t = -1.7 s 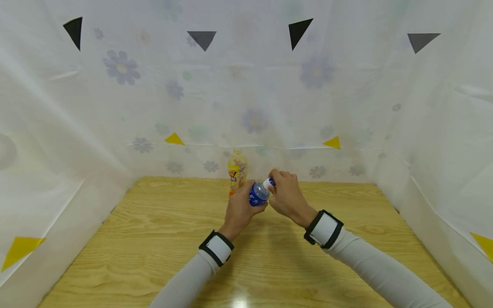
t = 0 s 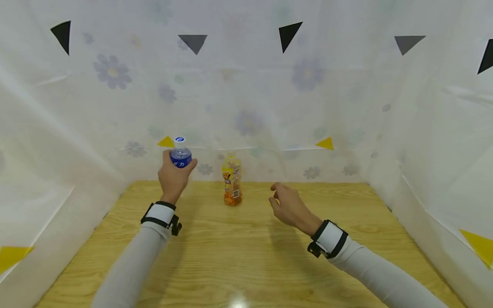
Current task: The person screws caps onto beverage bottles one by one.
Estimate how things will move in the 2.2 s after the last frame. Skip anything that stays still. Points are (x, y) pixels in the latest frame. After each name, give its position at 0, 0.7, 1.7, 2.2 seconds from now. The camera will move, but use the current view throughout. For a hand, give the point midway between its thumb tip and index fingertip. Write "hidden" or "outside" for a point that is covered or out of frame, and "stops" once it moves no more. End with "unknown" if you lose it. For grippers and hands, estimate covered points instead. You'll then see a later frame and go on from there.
clear bottle with blue label: (180, 163) (151, 178) (152, 178) hidden
white and blue bottle cap: (180, 140) (144, 161) (145, 160) hidden
left hand: (187, 155) (155, 172) (152, 166) (158, 129)

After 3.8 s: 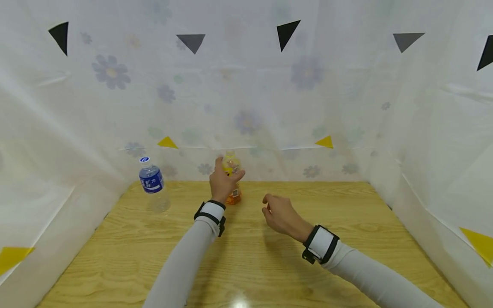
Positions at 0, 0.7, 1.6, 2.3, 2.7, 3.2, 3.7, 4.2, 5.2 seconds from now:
yellow-labeled bottle with amber drink: (232, 178) (234, 179) (242, 190) (244, 189) stops
yellow bottle cap: hidden hidden (272, 200) (272, 200) (272, 200) (271, 194) (271, 187) (270, 181) (274, 194)
left hand: (235, 163) (242, 165) (251, 183) (253, 184) stops
right hand: (265, 207) (264, 210) (268, 213) (271, 181) (271, 178) (273, 200) (272, 198) (270, 181) (273, 200)

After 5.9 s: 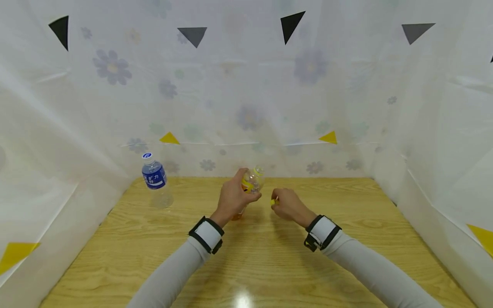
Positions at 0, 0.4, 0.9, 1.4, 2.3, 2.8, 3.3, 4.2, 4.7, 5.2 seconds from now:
yellow bottle cap: (273, 202) (275, 198) (272, 163) (262, 166) (261, 169) stops
right hand: (274, 203) (276, 198) (271, 165) (261, 167) (263, 169) (262, 170) (263, 173) (262, 176) (266, 167) (266, 171)

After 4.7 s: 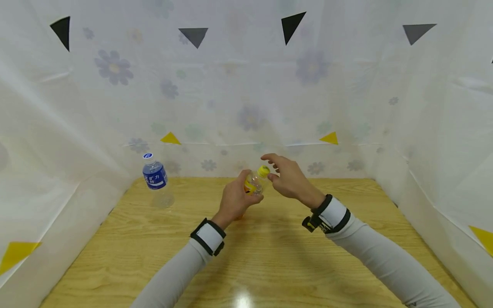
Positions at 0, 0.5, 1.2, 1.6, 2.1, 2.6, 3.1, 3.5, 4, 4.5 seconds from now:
right hand: (267, 167) (267, 171) (265, 173) (267, 176) (265, 178) (265, 168) (266, 172) stops

